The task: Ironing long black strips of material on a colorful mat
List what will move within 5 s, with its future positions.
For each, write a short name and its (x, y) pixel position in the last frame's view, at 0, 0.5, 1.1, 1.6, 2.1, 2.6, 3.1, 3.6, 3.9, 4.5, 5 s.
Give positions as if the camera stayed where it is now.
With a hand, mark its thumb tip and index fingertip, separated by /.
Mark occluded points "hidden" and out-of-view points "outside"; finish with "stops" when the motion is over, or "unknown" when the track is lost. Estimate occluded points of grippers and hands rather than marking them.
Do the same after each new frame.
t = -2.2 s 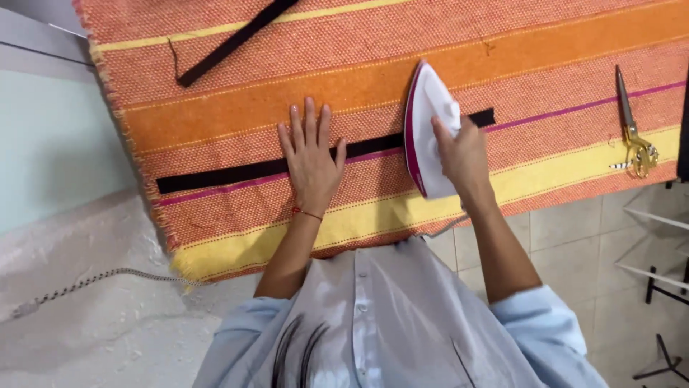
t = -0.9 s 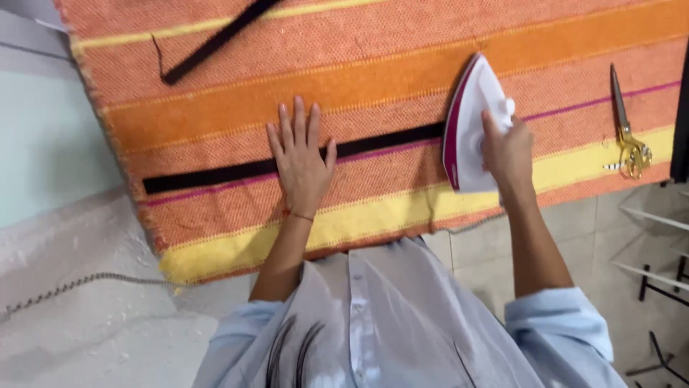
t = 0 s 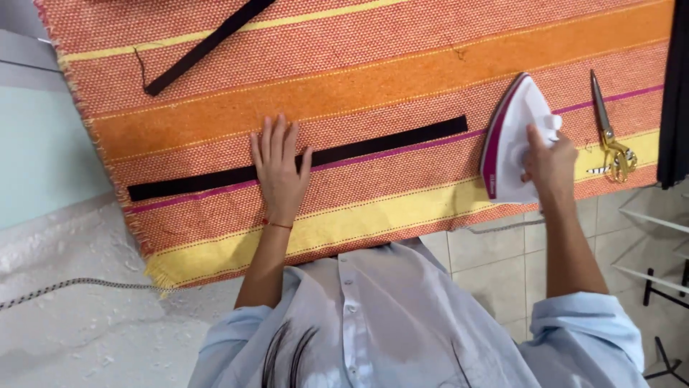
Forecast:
white and magenta iron: (520, 140) (544, 128) (544, 128) (544, 128) (461, 134) (344, 151) (508, 128) (374, 149) (289, 158) (225, 153) (218, 155)
long black fabric strip: (301, 162) (313, 157) (330, 137) (313, 140) (311, 144) (309, 144) (320, 146) (306, 149) (329, 144) (310, 140) (310, 140)
left hand: (313, 147)/(295, 119) (329, 161)/(320, 135) (211, 167)/(217, 158) (157, 162)/(149, 169) (176, 162)/(157, 161) (187, 165)/(172, 172) (169, 168)/(154, 173) (150, 168)/(146, 175) (155, 169)/(148, 176) (118, 189)/(120, 186) (106, 202)/(100, 193)
right hand: (532, 130)/(534, 135) (442, 138)/(437, 106) (470, 106)/(469, 113) (575, 105)/(595, 107) (461, 144)/(469, 151) (323, 165)/(348, 155) (512, 123)/(518, 126) (369, 163)/(387, 149) (282, 177)/(294, 153) (211, 171)/(229, 150) (195, 173)/(215, 151)

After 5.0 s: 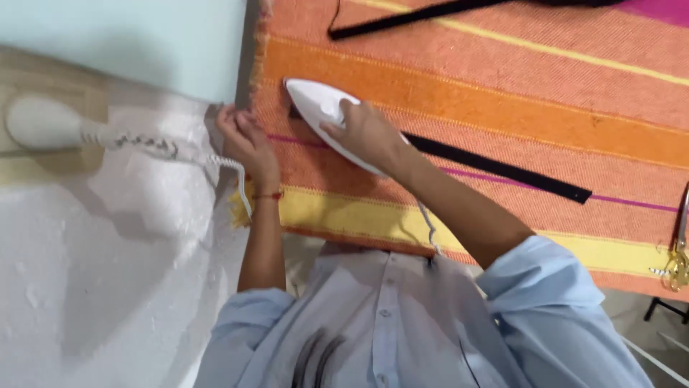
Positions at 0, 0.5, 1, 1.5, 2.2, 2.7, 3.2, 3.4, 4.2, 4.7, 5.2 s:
white and magenta iron: (339, 123) (343, 117) (384, 139) (423, 144) (455, 167) (505, 168) (508, 191) (543, 188) (523, 202) (620, 216) (625, 234)
long black fabric strip: (439, 149) (439, 149) (454, 152) (487, 160) (423, 138) (450, 146) (456, 142) (450, 142) (450, 142) (443, 144) (490, 149)
left hand: (240, 115)/(236, 104) (241, 112)/(241, 103) (303, 98)/(275, 90) (300, 92)/(291, 105) (291, 90)/(285, 104) (292, 87)/(286, 102) (291, 86)/(286, 101) (289, 88)/(283, 103) (284, 81)/(278, 99) (287, 85)/(280, 105) (293, 86)/(286, 99)
right hand: (323, 129)/(343, 119) (329, 127)/(348, 116) (379, 150)/(396, 140) (418, 153)/(433, 149) (447, 168)/(463, 166) (503, 161)/(514, 170) (507, 188)/(515, 196) (555, 177)/(557, 195) (529, 198)/(533, 205) (650, 204)/(674, 194) (556, 196)/(562, 193)

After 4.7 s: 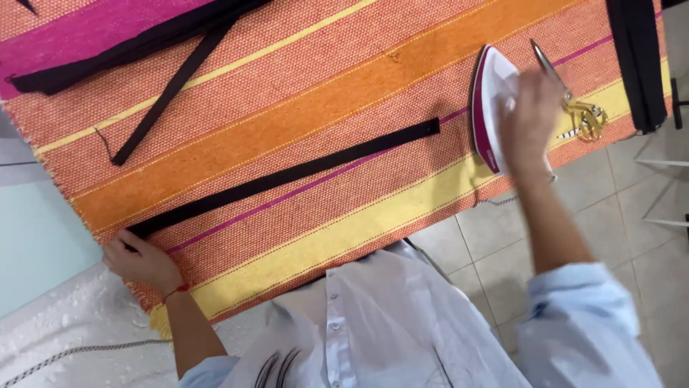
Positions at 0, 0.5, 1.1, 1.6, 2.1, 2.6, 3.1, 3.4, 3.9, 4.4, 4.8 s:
white and magenta iron: (502, 113) (518, 127) stops
long black fabric strip: (285, 175) (288, 176) (288, 175) (287, 172) (292, 162) (561, 56) outside (669, 38) stops
long black fabric strip: (199, 56) (199, 56) (199, 56) (199, 56) (199, 56) (199, 56) (199, 56) (199, 56) (199, 56) (299, 2) (329, 106)
left hand: (121, 231)/(135, 244) (124, 230)/(136, 236) (124, 227)/(136, 234) (122, 227)/(138, 245) (114, 186)/(114, 184) outside outside outside (340, 109)/(344, 99) (242, 117)/(229, 105) (333, 214)/(342, 215)
right hand: (512, 88)/(518, 70) (432, 134)/(434, 129) (430, 133)/(432, 124) (426, 157)/(426, 152) (455, 145)/(456, 139) (614, 196)/(604, 197) (663, 183)/(671, 185) outside (470, 52)/(467, 45) (317, 195)/(315, 194) (338, 159)/(319, 163)

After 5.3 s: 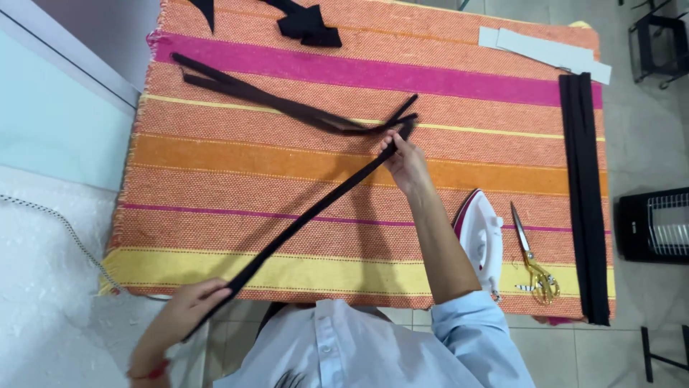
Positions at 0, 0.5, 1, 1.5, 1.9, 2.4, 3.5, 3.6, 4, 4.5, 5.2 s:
white and magenta iron: (480, 239) (480, 239) (468, 211) (469, 254) (472, 261) (477, 249) stops
long black fabric strip: (306, 217) (265, 226) (267, 229) (263, 226) (269, 226) (274, 225) (268, 226) (269, 226) (268, 228) (267, 229) (242, 214)
left hand: (225, 297)/(231, 296) (294, 229)/(296, 212) (340, 228)/(349, 216) (335, 225)/(342, 219) (344, 225)/(353, 216) (359, 236)/(363, 228) (333, 238)/(340, 218) (333, 239)/(340, 219) (337, 236)/(341, 216) (339, 235)/(343, 218) (188, 208)/(194, 202)
right hand: (397, 135)/(390, 133) (468, 218)/(485, 206) (472, 224)/(488, 217) (451, 273)/(451, 270) (441, 282)/(462, 277) (374, 237)/(366, 212) (355, 233)/(345, 213) (354, 231)/(344, 211) (352, 223)/(345, 214) (360, 215)/(360, 206) (356, 246)/(357, 241)

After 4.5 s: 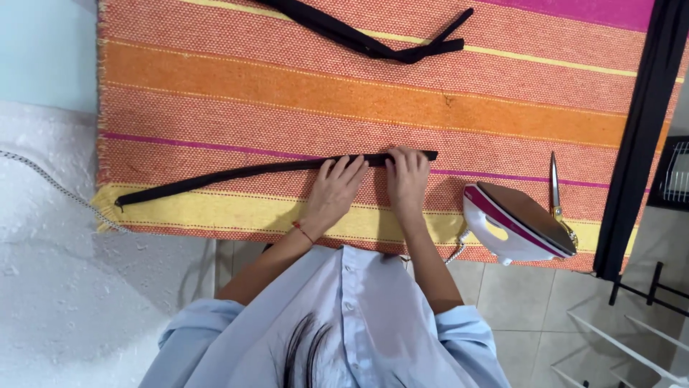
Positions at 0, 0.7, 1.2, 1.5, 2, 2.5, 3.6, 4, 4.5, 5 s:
white and magenta iron: (517, 223) (517, 223) (517, 223) (517, 223) (517, 223) (521, 228) (418, 226) (404, 222) (382, 216) (362, 203)
long black fabric strip: (278, 167) (250, 153) (258, 146) (253, 145) (254, 141) (255, 145) (260, 153) (260, 155) (258, 153) (270, 157)
left hand: (360, 182)/(368, 162) (182, 134)/(189, 127) (369, 216)/(382, 197) (371, 217)/(378, 199) (372, 212)/(386, 191) (370, 218)/(384, 198) (338, 207)/(352, 186) (331, 210)/(344, 188) (315, 198)/(324, 181) (286, 181)/(290, 163)
right hand: (386, 159)/(388, 149) (377, 195)/(379, 190) (402, 200)/(400, 190) (385, 208)/(378, 194) (405, 214)/(402, 194) (481, 238)/(498, 234) (413, 239)/(431, 231) (405, 230)/(422, 222) (381, 227)/(400, 216) (365, 213)/(383, 203)

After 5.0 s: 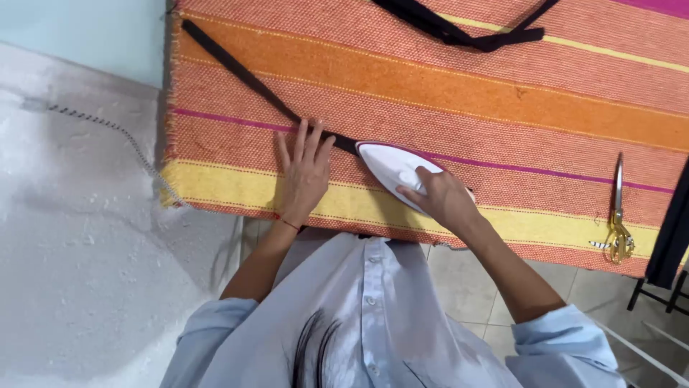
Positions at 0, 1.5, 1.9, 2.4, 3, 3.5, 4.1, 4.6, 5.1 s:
white and magenta iron: (407, 178) (325, 118) (300, 109) (294, 106) (296, 113) (257, 94) (211, 60) (200, 68) (218, 73)
long black fabric strip: (314, 130) (284, 93) (266, 85) (266, 83) (268, 83) (241, 65) (357, 124) (199, 37) (212, 42)
left hand: (328, 155)/(333, 137) (272, 106)/(271, 91) (180, 39)/(160, 12) (175, 9)/(163, 7) (165, 6)/(158, 8) (150, 2)/(151, 13) (156, 6)/(153, 12) (156, 3)/(154, 13) (155, 1)/(148, 7)
right hand: (403, 191)/(421, 183) (335, 141)/(355, 133) (313, 127)/(339, 123) (308, 128)/(334, 125) (313, 136)/(336, 130) (278, 115)/(303, 107) (232, 72)/(261, 74) (227, 82)/(256, 78) (248, 93)/(275, 90)

